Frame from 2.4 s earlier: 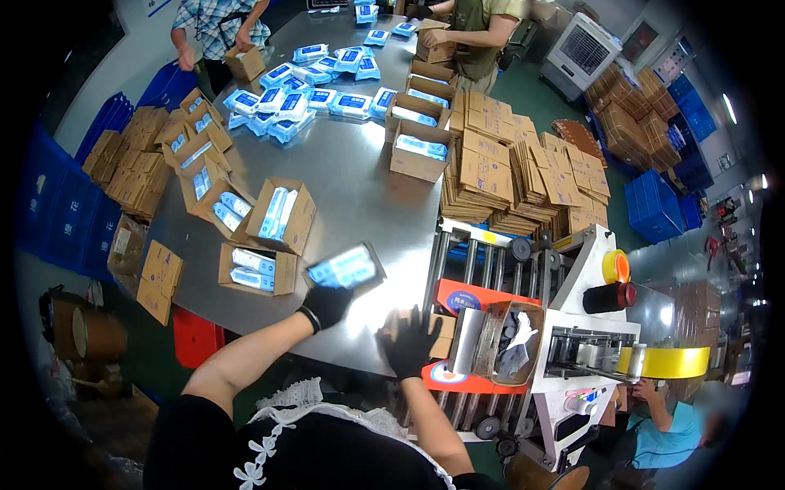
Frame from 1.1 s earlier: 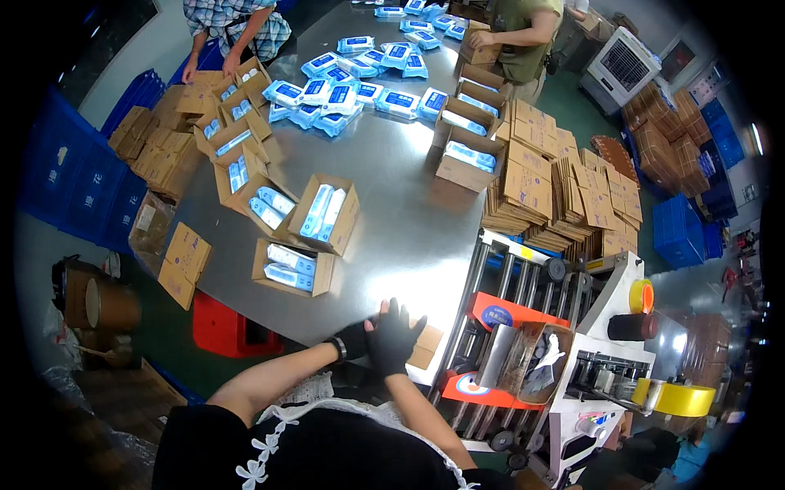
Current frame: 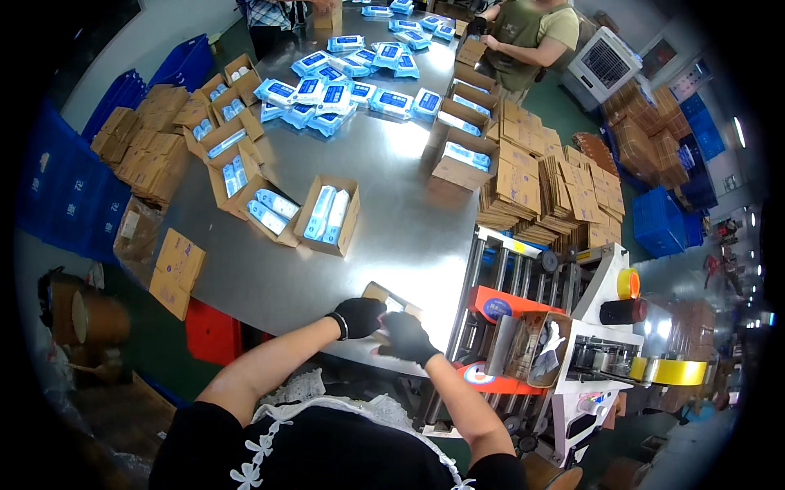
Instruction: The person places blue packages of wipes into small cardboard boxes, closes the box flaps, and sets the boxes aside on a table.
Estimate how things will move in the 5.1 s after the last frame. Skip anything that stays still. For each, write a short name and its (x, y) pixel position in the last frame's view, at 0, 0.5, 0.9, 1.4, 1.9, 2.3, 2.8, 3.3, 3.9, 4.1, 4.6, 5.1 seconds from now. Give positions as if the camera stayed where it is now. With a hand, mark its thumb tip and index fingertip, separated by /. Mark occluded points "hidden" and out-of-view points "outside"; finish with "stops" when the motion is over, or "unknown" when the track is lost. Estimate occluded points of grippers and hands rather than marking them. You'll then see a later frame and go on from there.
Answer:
small cardboard box of wipes: (390, 312) (395, 312) (406, 315) (469, 340) hidden hidden hidden hidden hidden hidden hidden hidden
small cardboard box of wipes: (329, 214) (329, 214) (327, 215) (372, 300) (374, 289) (379, 290) (376, 303) (462, 335) hidden hidden hidden hidden
small cardboard box of wipes: (270, 211) (270, 211) (270, 211) (270, 211) (270, 211) (270, 211) (270, 211) (350, 269) (375, 289) (379, 286) (359, 287) (372, 307)
left hand: (379, 322)/(380, 312) (373, 309)/(362, 292) (342, 233)/(335, 220) (361, 327)/(360, 322) (357, 319)/(356, 302) (369, 307)/(374, 286) (327, 284)/(328, 272) (333, 307)/(331, 305) (365, 317)/(352, 299) (366, 328)/(361, 303) (359, 294)/(346, 273) (240, 181)/(227, 180)
right hand: (375, 350)/(382, 323) (369, 287)/(382, 268) (372, 317)/(389, 290) (444, 341)/(462, 321) (378, 322)/(379, 302) (383, 307)/(386, 294) (341, 300)/(358, 273) (422, 330)/(438, 308) (379, 324)/(387, 295) (379, 318)/(381, 296) (363, 265)/(371, 252) (340, 309)/(356, 292)

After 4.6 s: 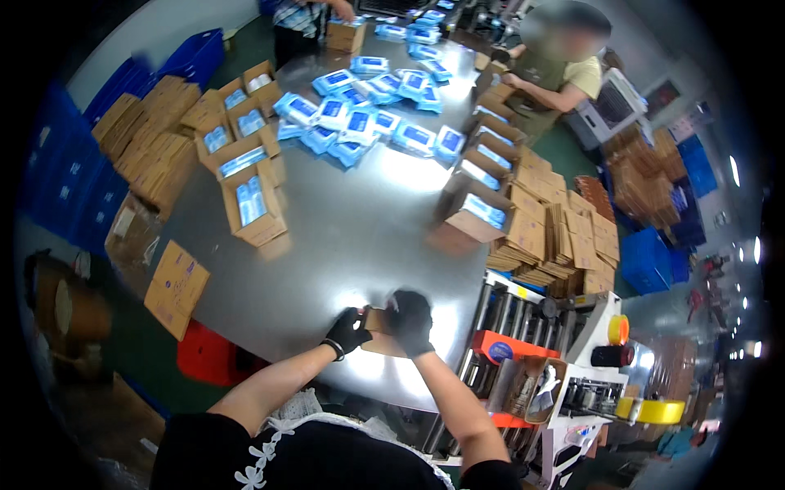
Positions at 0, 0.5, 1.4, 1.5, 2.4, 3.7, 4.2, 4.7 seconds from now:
small cardboard box of wipes: (383, 331) (394, 352) hidden hidden hidden hidden hidden hidden
small cardboard box of wipes: (253, 203) (245, 206) (387, 354) (387, 354) (413, 380) hidden hidden hidden
small cardboard box of wipes: (243, 162) (243, 162) (243, 162) (243, 162) (241, 209) (401, 352) (405, 374) (494, 386)
small cardboard box of wipes: (251, 124) (251, 124) (251, 124) (251, 124) (251, 124) (251, 124) (319, 179) (364, 306)
left hand: (374, 333)/(362, 310) (262, 200)/(247, 195) (357, 375)/(353, 356) (365, 381)/(369, 361) (240, 213)/(237, 200) (380, 355)/(379, 333) (335, 207)/(322, 185) (367, 321)/(360, 318)
right hand: (386, 308)/(395, 296) (358, 348)/(374, 333) (382, 389)/(395, 367) (376, 389)/(382, 367) (369, 378)/(385, 353) (382, 359)/(390, 345) (367, 364)/(384, 343) (435, 375)/(445, 361)

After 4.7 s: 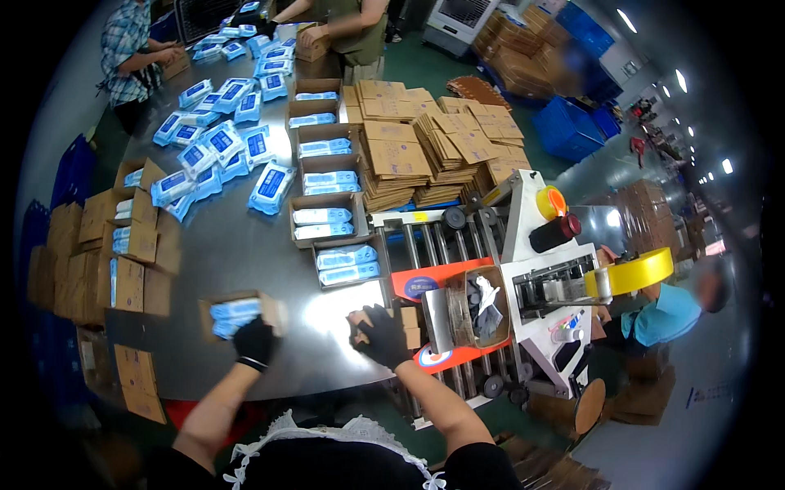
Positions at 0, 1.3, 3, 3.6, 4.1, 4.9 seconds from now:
small cardboard box of wipes: (239, 316) (327, 362) hidden hidden hidden hidden
small cardboard box of wipes: (347, 263) (347, 263) (356, 341) (402, 322) hidden hidden
small cardboard box of wipes: (325, 222) (325, 222) (325, 222) (278, 318) (278, 348) (377, 332)
left hand: (268, 325)/(263, 326) (279, 293)/(272, 295) (297, 239)/(281, 241) (251, 334)/(244, 330) (274, 374)/(261, 356) (321, 231)/(312, 204)
right hand: (359, 340)/(359, 321) (301, 373)/(301, 344) (320, 350)/(319, 325) (374, 322)/(376, 307) (285, 379)/(280, 363) (342, 350)/(346, 321)

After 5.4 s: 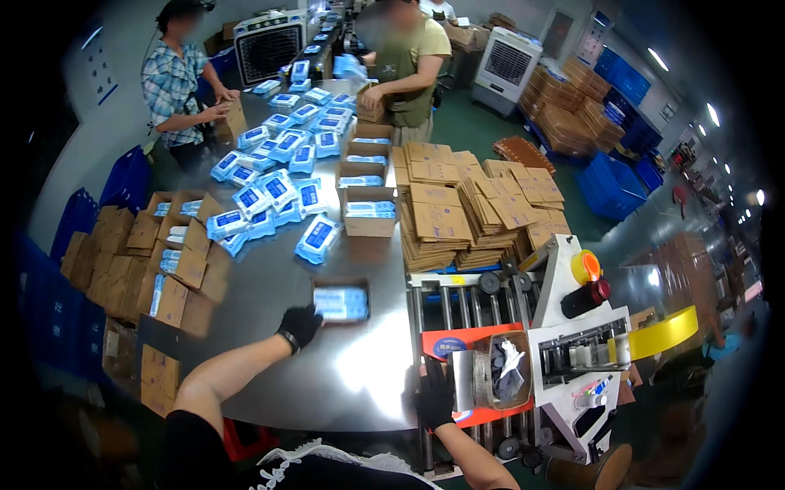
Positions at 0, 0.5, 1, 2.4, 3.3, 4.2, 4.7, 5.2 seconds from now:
small cardboard box of wipes: (166, 298) (166, 298) (166, 298) (166, 298) (166, 298) (166, 298) (166, 298) (259, 346)
small cardboard box of wipes: (179, 263) (179, 263) (179, 263) (323, 363) (365, 374) (427, 378) hidden hidden
small cardboard box of wipes: (341, 303) (283, 379) (259, 389) hidden hidden hidden hidden hidden
small cardboard box of wipes: (369, 213) (369, 213) (369, 213) (369, 213) (369, 213) (365, 337) (333, 386) (391, 393)
left hand: (320, 324)/(315, 323) (296, 405)/(295, 396) (272, 366)/(274, 360) (299, 388)/(297, 380) (354, 395)/(353, 376) (337, 342)/(333, 342) (321, 390)/(310, 370) (289, 362)/(275, 353)
right hand: (414, 389)/(424, 366) (304, 401)/(302, 382) (276, 408)/(273, 379) (337, 349)/(339, 338) (371, 390)/(378, 380) (404, 394)/(417, 372) (337, 400)/(337, 390) (354, 396)/(362, 373)

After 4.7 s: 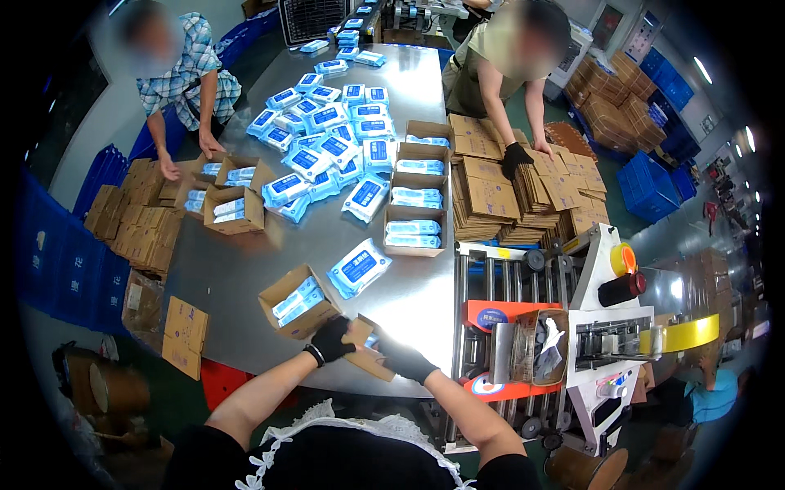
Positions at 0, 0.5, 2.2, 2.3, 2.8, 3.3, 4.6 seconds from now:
small cardboard box of wipes: (298, 301) (300, 303) (423, 361) (441, 358) (469, 352) hidden hidden
small cardboard box of wipes: (372, 347) (453, 361) hidden hidden hidden hidden hidden
small cardboard box of wipes: (413, 234) (413, 234) (413, 234) (413, 234) (433, 305) (355, 348) (495, 338)
small cardboard box of wipes: (416, 197) (416, 197) (416, 197) (416, 197) (416, 197) (416, 197) (429, 265)
left hand: (359, 350)/(349, 329) (332, 319)/(317, 309) (368, 279)/(359, 272) (386, 236)/(365, 228) (371, 309)/(363, 309) (347, 364)/(335, 350) (396, 283)/(385, 273)
right hand: (375, 362)/(376, 351) (392, 359)/(404, 336) (383, 370)/(398, 343) (403, 365)/(416, 339) (439, 361)/(448, 337) (359, 373)/(365, 356) (448, 370)/(457, 341)

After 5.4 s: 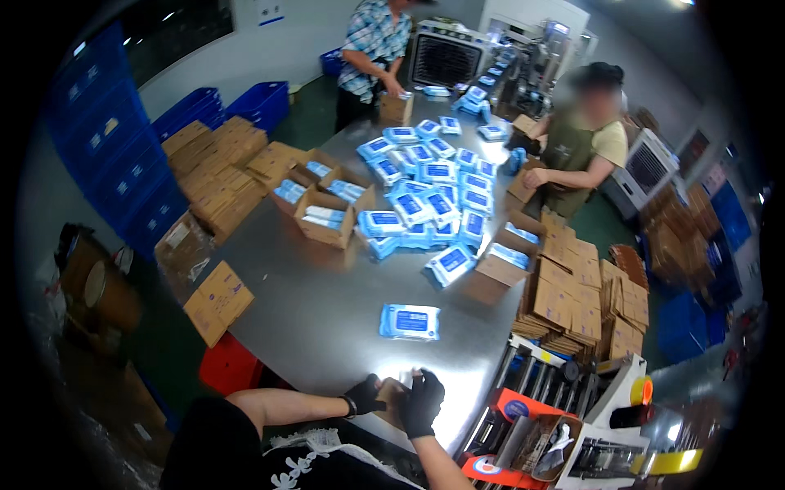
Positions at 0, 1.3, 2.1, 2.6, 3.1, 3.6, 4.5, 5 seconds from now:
small cardboard box of wipes: (399, 402) (483, 423) hidden hidden hidden hidden hidden hidden
small cardboard box of wipes: (324, 219) (338, 378) (373, 401) (423, 423) (482, 428) hidden hidden hidden
small cardboard box of wipes: (347, 192) (339, 338) (390, 353) (390, 353) (382, 359) (391, 374) (463, 430) hidden
left hand: (390, 408)/(377, 387) (335, 365)/(337, 363) (357, 421)/(354, 401) (400, 420)/(400, 402) (353, 349)/(343, 345) (364, 382)/(368, 372) (391, 327)/(392, 313) (311, 211)/(303, 188)
right hand: (404, 386)/(415, 375) (465, 425)/(483, 411) (374, 422)/(381, 420) (390, 428)/(406, 407) (448, 434)/(472, 415) (379, 402)/(390, 387) (433, 422)/(452, 405) (473, 433)/(492, 412)

